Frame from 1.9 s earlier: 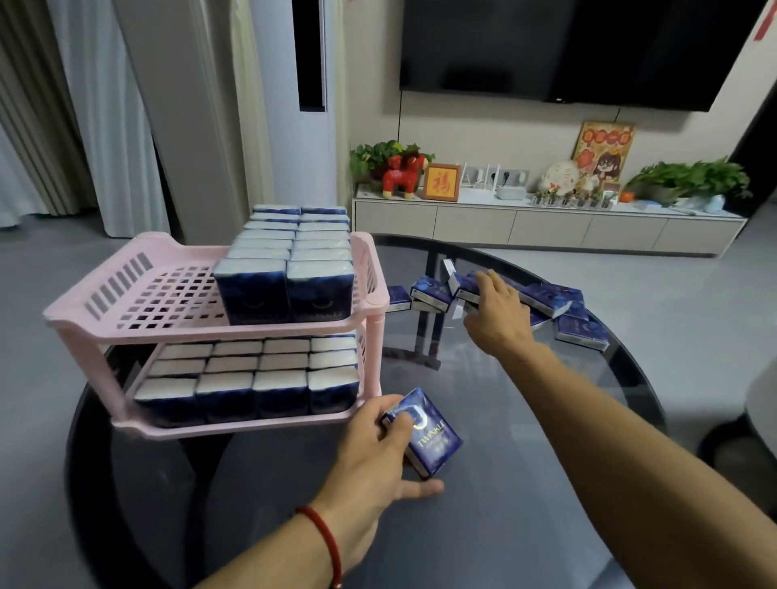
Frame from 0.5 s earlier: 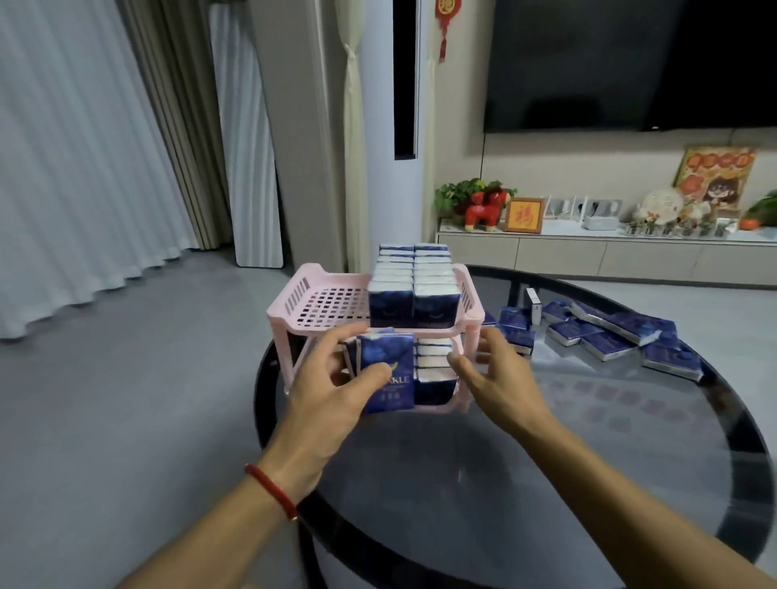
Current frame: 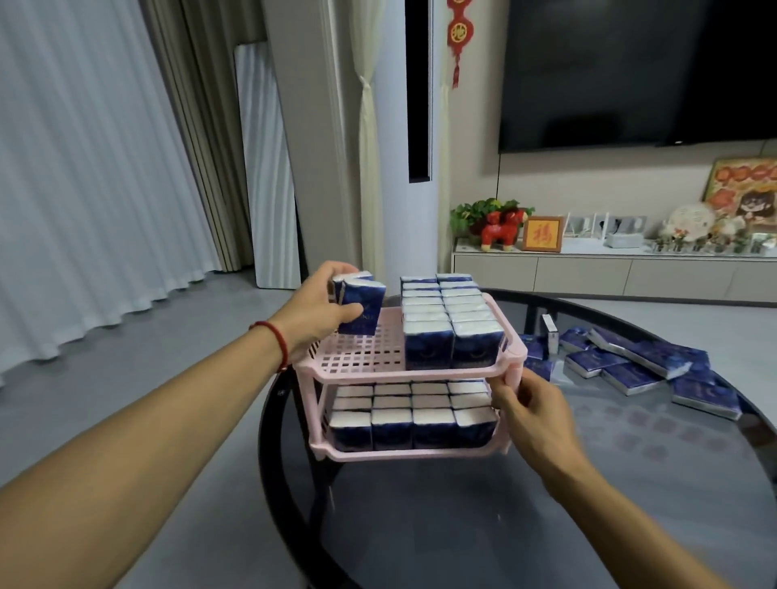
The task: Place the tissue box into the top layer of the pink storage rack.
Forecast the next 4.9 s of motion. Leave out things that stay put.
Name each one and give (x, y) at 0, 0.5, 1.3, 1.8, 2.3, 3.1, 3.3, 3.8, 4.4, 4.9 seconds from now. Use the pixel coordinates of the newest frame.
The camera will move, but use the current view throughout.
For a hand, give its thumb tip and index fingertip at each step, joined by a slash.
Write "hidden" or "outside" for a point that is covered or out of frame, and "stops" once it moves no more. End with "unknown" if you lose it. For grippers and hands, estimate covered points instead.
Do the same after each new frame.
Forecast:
blue tissue pack: (348, 289) (386, 293) (384, 294) (383, 295) (385, 294) stops
blue tissue pack: (362, 307) (385, 310) (382, 310) (384, 312) (384, 311) (392, 311) stops
blue tissue pack: hidden hidden hidden hidden hidden (530, 369) (530, 369) (583, 462) (585, 497) (559, 503)
blue tissue pack: (707, 397) (707, 397) (707, 397) (707, 397) (707, 397) (707, 397) (707, 397) (707, 397) (686, 401) (612, 481)
left hand: (357, 313)/(359, 279) (377, 328)/(391, 283) (387, 332)/(384, 276) (385, 333)/(392, 295) (392, 334)/(378, 265) (426, 410)/(451, 398) (495, 489)/(526, 467) (598, 460)/(600, 468) (582, 500)/(579, 461) (555, 470)/(556, 466)
right hand: (492, 368)/(495, 399) (493, 378)/(494, 401) (495, 390)/(489, 388) (496, 390)/(490, 384) (497, 392)/(490, 384) (531, 404)/(535, 361) (535, 396)/(540, 367) (601, 477)/(617, 479) (663, 416)/(684, 401) (608, 526)/(607, 450)

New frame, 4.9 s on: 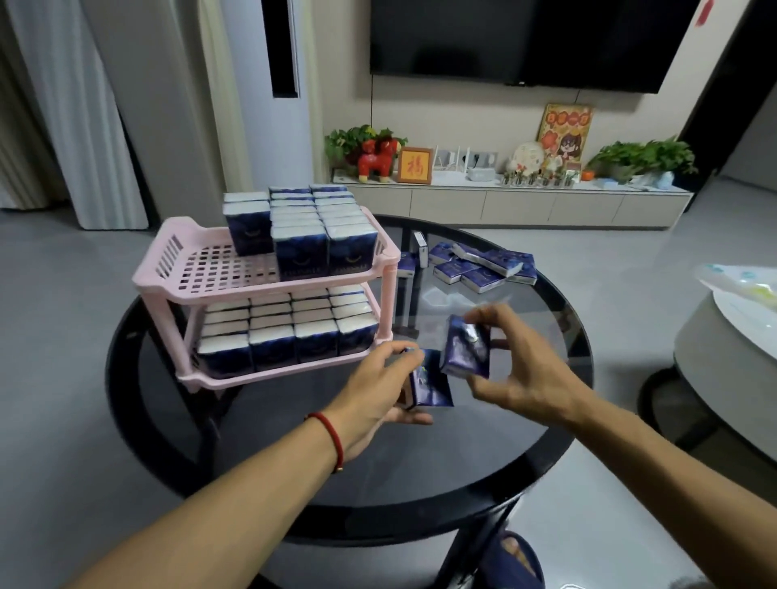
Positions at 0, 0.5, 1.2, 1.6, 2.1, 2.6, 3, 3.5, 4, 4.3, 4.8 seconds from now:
blue tissue pack: (429, 380) (369, 380) (223, 228) (244, 218) (252, 212) stops
blue tissue pack: (466, 347) (371, 407) (238, 258) (247, 240) stops
blue tissue pack: (454, 270) (454, 270) (454, 270) (454, 270) (454, 270) (454, 270) (454, 270) (447, 273) (443, 334) (438, 361) (425, 366)
blue tissue pack: (482, 279) (482, 279) (482, 279) (482, 279) (482, 279) (482, 279) (482, 279) (482, 279) (482, 279) (477, 297) (468, 333)
left hand: (425, 351)/(426, 349) (368, 423)/(368, 370) (242, 276)/(229, 210) (248, 255)/(252, 208) (251, 260)/(253, 190) (256, 263)/(250, 187) (224, 235)/(243, 199) (418, 378)/(424, 363) (433, 339)/(445, 343) (434, 364)/(423, 335) (422, 352)/(420, 337)
right hand: (463, 385)/(463, 326) (378, 405)/(365, 356) (391, 293)/(388, 273) (399, 298)/(400, 272) (391, 305)/(394, 274) (384, 311)/(389, 279) (421, 326)/(424, 305) (443, 288)/(452, 267) (458, 356)/(449, 337) (468, 308)/(469, 280) (473, 344)/(468, 333)

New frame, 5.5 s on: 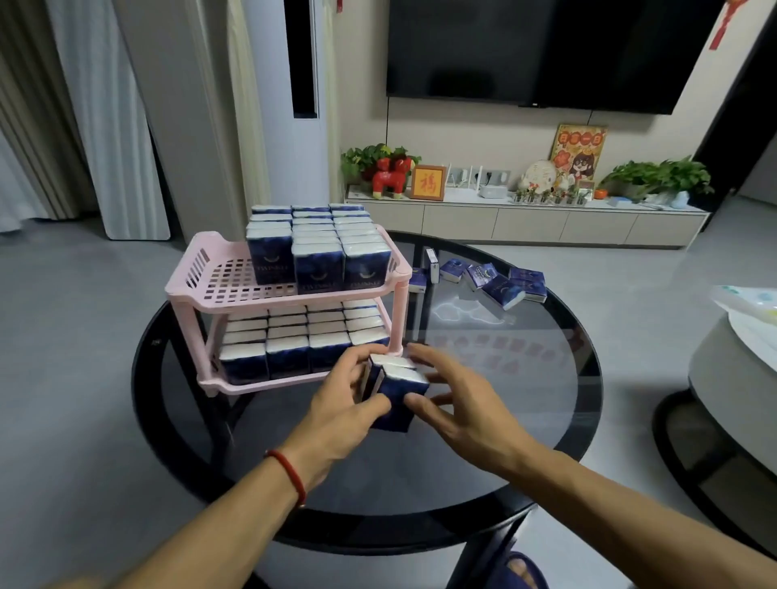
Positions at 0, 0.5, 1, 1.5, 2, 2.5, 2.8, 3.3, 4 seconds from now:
blue tissue pack: (384, 373) (360, 381) (303, 346) (251, 224) (269, 236) stops
blue tissue pack: (399, 398) (365, 408) (316, 375) (257, 253) (269, 266) stops
left hand: (387, 406)/(394, 354) (371, 419)/(363, 355) (321, 384)/(316, 332) (260, 268)/(261, 217) (273, 284)/(280, 204) (274, 291)/(276, 213) (277, 290)/(273, 204) (279, 297)/(261, 193) (281, 303)/(269, 224)
right hand: (408, 395)/(407, 345) (374, 415)/(375, 372) (404, 344)/(411, 331) (383, 328)/(393, 306) (390, 323)/(392, 316) (412, 233)/(408, 229) (303, 198)/(304, 188) (281, 229)/(268, 211) (286, 231)/(272, 210)

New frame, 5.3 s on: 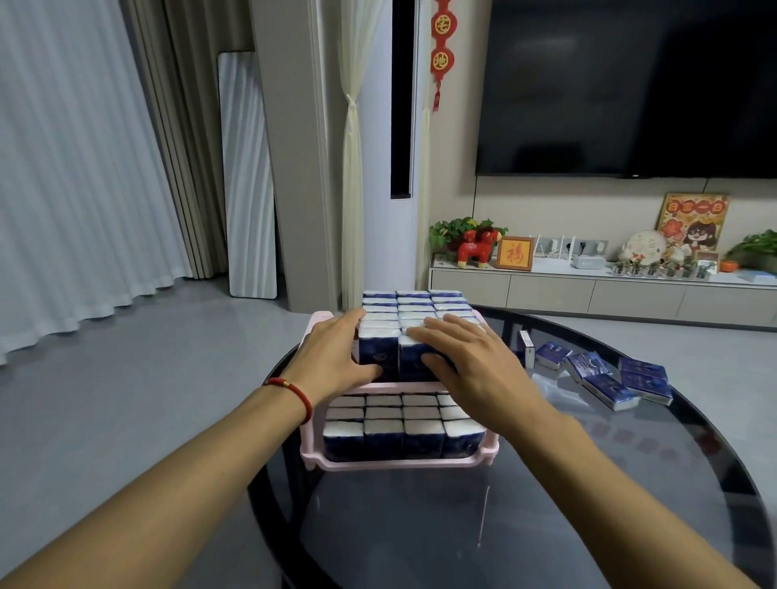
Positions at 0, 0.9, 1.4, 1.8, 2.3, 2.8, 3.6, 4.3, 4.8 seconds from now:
blue tissue pack: (611, 391) (611, 391) (611, 391) (611, 391) (607, 436) (507, 468) (381, 356) stops
left hand: (385, 362)/(378, 309) (387, 367)/(379, 307) (499, 461)/(512, 447) (566, 517)/(556, 497) (554, 494)/(556, 465) (497, 491)/(487, 432) (372, 369)/(362, 333) (380, 349)/(385, 326) (380, 357)/(384, 329)
right hand: (427, 352)/(411, 332) (447, 371)/(443, 320) (590, 439)/(605, 411) (599, 409)/(611, 376) (605, 464)/(623, 420) (527, 500)/(504, 431) (434, 381)/(423, 332) (429, 374)/(422, 328) (526, 367)/(519, 343)

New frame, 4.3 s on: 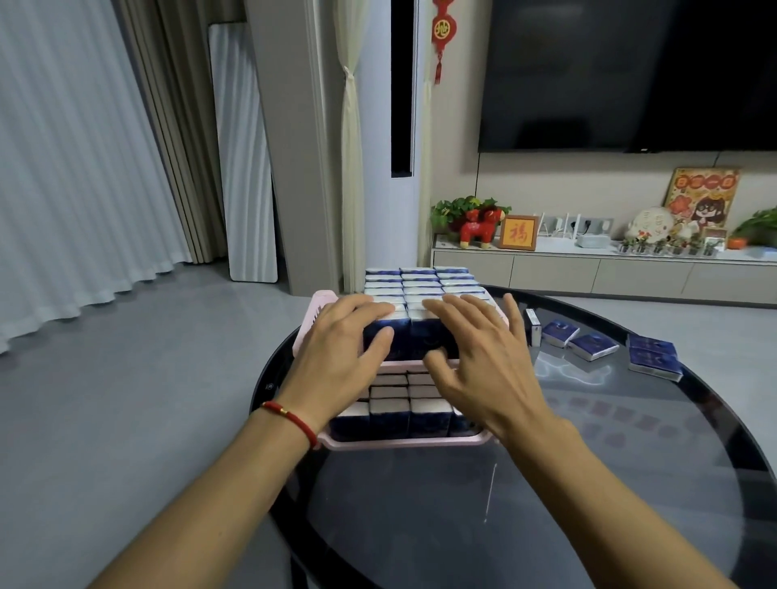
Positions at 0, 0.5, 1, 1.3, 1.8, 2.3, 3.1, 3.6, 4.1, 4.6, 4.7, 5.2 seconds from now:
blue tissue pack: (654, 363) (654, 363) (654, 363) (654, 363) (634, 409) (588, 432) (583, 442) (524, 478) (459, 467) (369, 426) (342, 382) (330, 266)
blue tissue pack: (652, 347) (652, 347) (652, 347) (652, 347) (652, 347) (652, 347) (646, 427) (549, 472) (462, 498) (373, 462) (345, 419) (338, 293)
left hand: (385, 326)/(390, 303) (386, 333)/(390, 305) (578, 460)/(586, 443) (583, 454)/(584, 436) (587, 437)/(577, 422) (573, 429)/(556, 392) (569, 442)/(577, 412) (515, 443)/(528, 447) (447, 509)/(450, 453) (374, 466)/(382, 411) (345, 424)/(354, 372) (336, 296)/(341, 267)
right hand: (437, 351)/(428, 304) (536, 343)/(528, 318) (629, 430)/(630, 411) (641, 387)/(665, 354) (618, 426)/(634, 417) (632, 378)/(654, 358) (634, 447)/(646, 446) (564, 513)/(571, 494) (469, 504)/(467, 438) (447, 440)/(444, 410) (465, 428)/(456, 406) (449, 421)/(434, 401)

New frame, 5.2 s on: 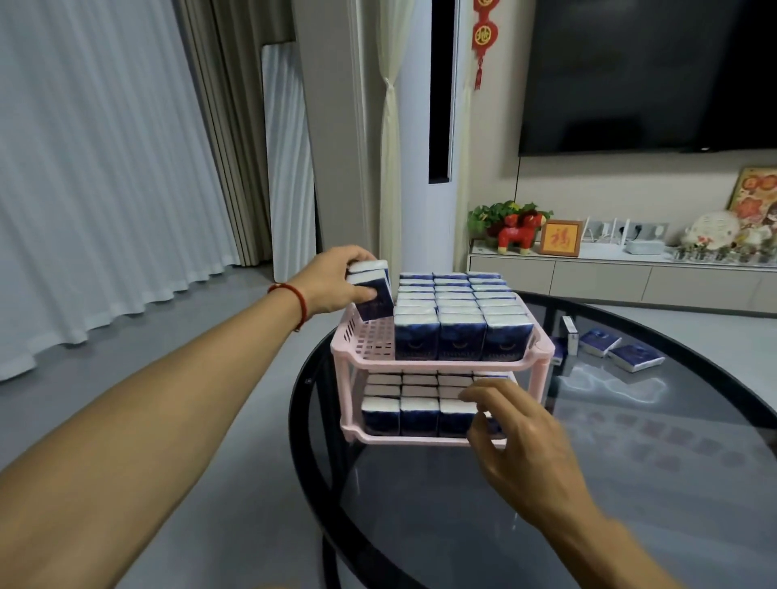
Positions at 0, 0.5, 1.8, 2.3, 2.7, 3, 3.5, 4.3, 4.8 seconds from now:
blue tissue pack: (367, 270) (384, 278) stops
blue tissue pack: (549, 349) (549, 349) (549, 349) (549, 349) (549, 349) (549, 349) (549, 349) (606, 481) (605, 501)
blue tissue pack: (552, 349) (552, 349) (552, 349) (552, 349) (552, 349) (552, 349) (558, 346) (630, 484) (682, 495)
left hand: (371, 298)/(377, 271) (385, 302)/(391, 278) (385, 320)/(388, 270) (362, 280)/(371, 243) (539, 481)/(552, 468) (548, 471)/(553, 466) (551, 475)/(555, 467) (592, 516)/(596, 470) (615, 530)/(589, 468)
right hand: (476, 421)/(462, 400) (483, 413)/(466, 387) (494, 417)/(475, 388) (513, 412)/(495, 388) (562, 425)/(561, 398) (556, 407)/(554, 380) (524, 372)/(523, 351) (611, 518)/(615, 458) (693, 477)/(682, 456)

